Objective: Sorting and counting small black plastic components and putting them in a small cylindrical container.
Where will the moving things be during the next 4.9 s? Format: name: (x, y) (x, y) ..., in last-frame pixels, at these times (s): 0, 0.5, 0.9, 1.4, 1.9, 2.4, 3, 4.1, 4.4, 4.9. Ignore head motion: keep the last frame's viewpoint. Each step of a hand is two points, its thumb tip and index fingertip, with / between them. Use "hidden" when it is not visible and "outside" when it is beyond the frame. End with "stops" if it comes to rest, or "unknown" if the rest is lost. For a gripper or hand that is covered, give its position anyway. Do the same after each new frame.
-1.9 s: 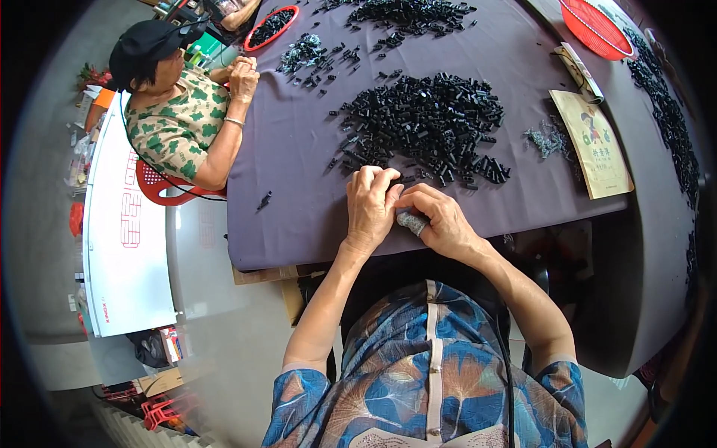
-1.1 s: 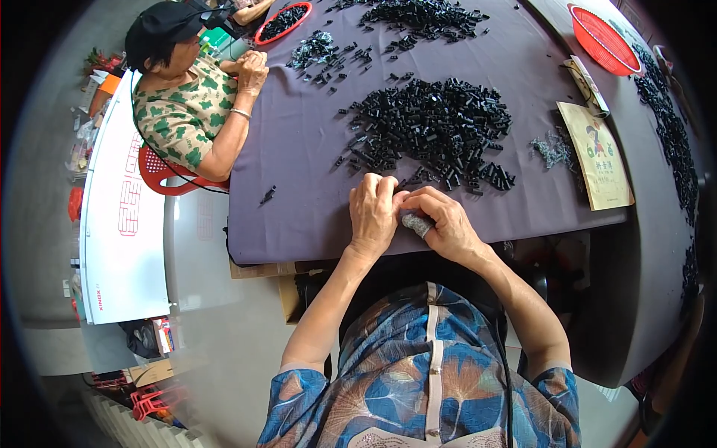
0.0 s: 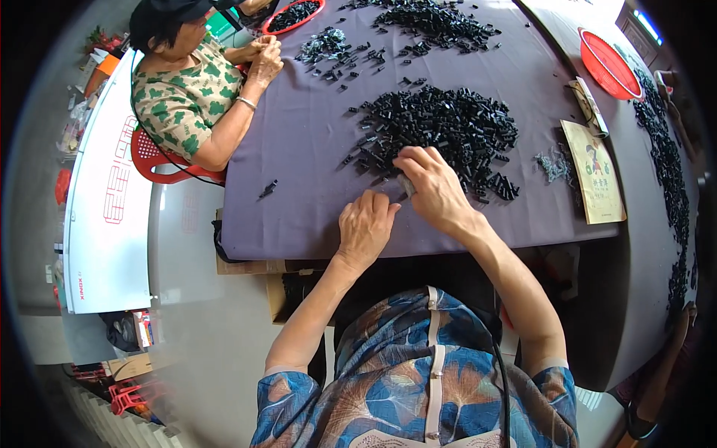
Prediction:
handful of small black plastic parts: hidden hidden hidden hidden (370, 191) (379, 188) (388, 183) hidden hidden hidden
left hand: (395, 206)/(383, 205) (385, 192)/(368, 196) (383, 205)/(366, 209) (379, 196)/(365, 203) (372, 161)/(378, 170) (391, 170)/(380, 167) (393, 182)/(387, 178) (365, 186)/(368, 178) (366, 185)/(369, 180) unknown
right hand: (415, 187)/(398, 165) (418, 192)/(404, 171) (425, 191)/(409, 173) (424, 216)/(411, 199) (428, 226)/(420, 211) (424, 233)/(414, 217) (430, 236)/(416, 215) (395, 183)/(391, 172) (397, 176)/(395, 171) (409, 193)/(409, 188)

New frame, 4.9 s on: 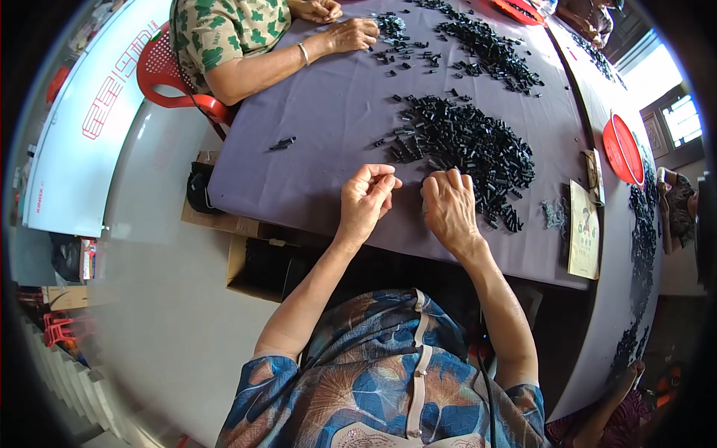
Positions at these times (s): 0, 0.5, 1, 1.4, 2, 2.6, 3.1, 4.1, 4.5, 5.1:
handful of small black plastic parts: hidden hidden (427, 188) (435, 186) (433, 199) (418, 197) (405, 195) (410, 197) (410, 197) hidden
right hand: (427, 195)/(429, 191) (438, 202)/(430, 183) (435, 204)/(435, 189) (453, 203)/(450, 185) (444, 218)/(451, 205) (437, 220)/(444, 209) (487, 211)/(492, 198) (448, 230)/(446, 212) (449, 227)/(447, 211) (439, 178)/(435, 176)

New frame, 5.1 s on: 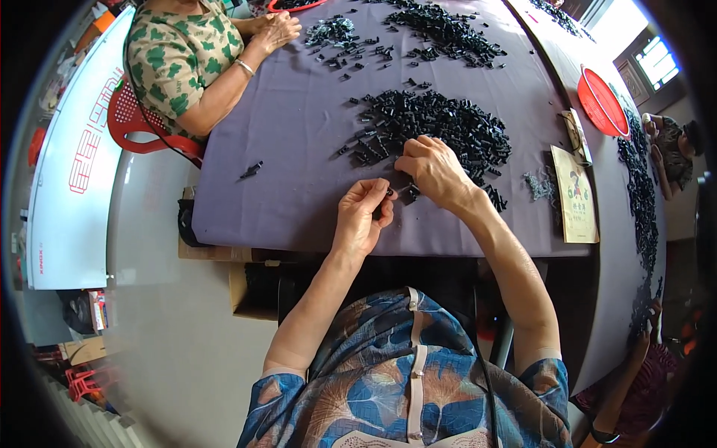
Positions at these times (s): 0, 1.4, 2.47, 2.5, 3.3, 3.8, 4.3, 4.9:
handful of small black plastic parts: hidden (384, 199) (400, 196) stops
right hand: (411, 172)/(407, 171) (412, 168)/(405, 160) (406, 208)/(411, 198) (405, 209)/(410, 198) (403, 210)/(408, 202) (408, 209)/(408, 202) stops

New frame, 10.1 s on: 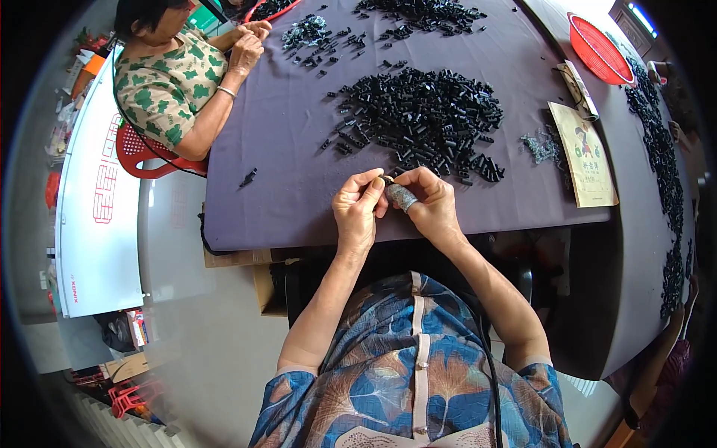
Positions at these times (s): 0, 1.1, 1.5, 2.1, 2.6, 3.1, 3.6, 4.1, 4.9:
handful of small black plastic parts: (388, 181) (388, 183) (389, 183) (386, 188) (394, 193) stops
left hand: (379, 178)/(380, 170) (380, 179)/(383, 172) (378, 178)/(382, 171) (379, 181)/(375, 164) (387, 184)/(388, 167) (389, 185)/(392, 170) (391, 186)/(392, 171) (392, 187)/(392, 170) (378, 177)/(387, 170)
right hand: (393, 191)/(396, 184) (403, 194)/(401, 181) (400, 194)/(401, 184) (387, 206)/(390, 171) (388, 208)/(388, 183) (385, 210)/(392, 189) (388, 208)/(393, 188) (392, 204)/(395, 188) (384, 205)/(388, 185)

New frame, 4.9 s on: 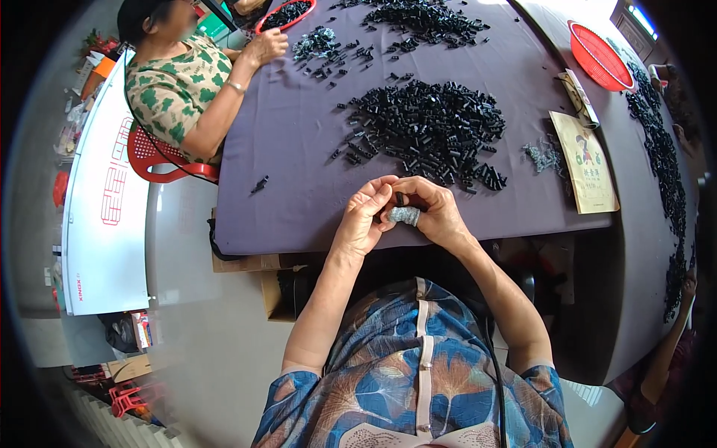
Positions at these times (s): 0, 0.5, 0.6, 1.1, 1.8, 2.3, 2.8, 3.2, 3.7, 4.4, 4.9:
left hand: (386, 186)/(394, 179) (382, 179)/(398, 180) (382, 178)/(400, 181) (379, 187)/(389, 177) (350, 156)/(354, 156) (371, 161)/(371, 153) (354, 160)/(351, 158) (374, 160)/(368, 154) (376, 179)/(366, 178) (353, 165)/(345, 168) (374, 170)/(372, 163)
right hand: (391, 213)/(395, 194) (393, 212)/(398, 197) (394, 211)/(398, 197) (394, 209)/(396, 190) (402, 210)/(397, 199) stops

